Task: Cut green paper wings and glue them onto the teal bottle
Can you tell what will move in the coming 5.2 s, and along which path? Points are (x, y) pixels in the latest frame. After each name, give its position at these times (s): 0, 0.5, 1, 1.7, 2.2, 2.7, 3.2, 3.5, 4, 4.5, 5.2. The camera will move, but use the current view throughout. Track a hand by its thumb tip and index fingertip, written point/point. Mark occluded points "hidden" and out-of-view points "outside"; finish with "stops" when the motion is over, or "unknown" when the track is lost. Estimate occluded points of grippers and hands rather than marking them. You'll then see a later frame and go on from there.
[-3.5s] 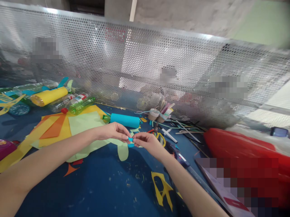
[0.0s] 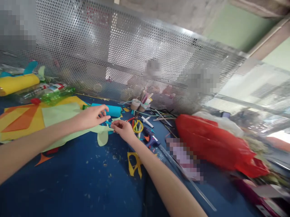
left hand: (109, 117)/(108, 113) (111, 125)/(110, 123) (110, 125)/(110, 121) (109, 123)/(109, 122) (109, 122)/(109, 121) (108, 120)/(107, 120) (109, 121)/(107, 121) (109, 122)/(109, 120) (108, 122)/(109, 121) (109, 122)/(110, 120) (109, 124)/(109, 123)

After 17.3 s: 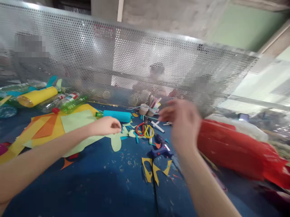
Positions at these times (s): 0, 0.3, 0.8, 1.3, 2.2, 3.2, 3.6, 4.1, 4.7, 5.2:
small teal paper strip: (122, 128) (129, 133) (129, 133) (126, 133) (127, 131) (127, 133) (127, 131) stops
left hand: (121, 129)/(121, 131) (126, 133)/(127, 136) (128, 136)/(128, 138) (128, 133)/(127, 133) (126, 130)/(124, 129) (128, 134)/(126, 132) stops
right hand: (156, 110)/(151, 111) (137, 137)/(139, 138) (136, 135)/(137, 137) (129, 137)/(129, 138) (129, 132)/(129, 133) (129, 135)/(129, 133) (128, 133)/(130, 132) (129, 131)/(130, 132) stops

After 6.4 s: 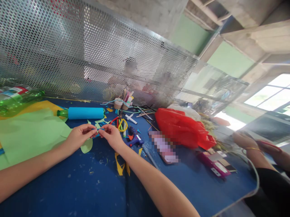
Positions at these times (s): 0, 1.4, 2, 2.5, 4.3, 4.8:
dark blue hot glue gun: (135, 139) (135, 139) (135, 139) (135, 139) (133, 138) (116, 121)
left hand: (98, 130)/(97, 130) (97, 131)/(97, 128) (98, 131)/(97, 133) (98, 130)/(97, 128) (129, 150)/(130, 151) unknown
right hand: (98, 130)/(101, 130) (98, 130)/(100, 130) (99, 130)/(101, 130) (99, 129)/(101, 130) (124, 121)/(128, 123) (110, 123)/(115, 125)

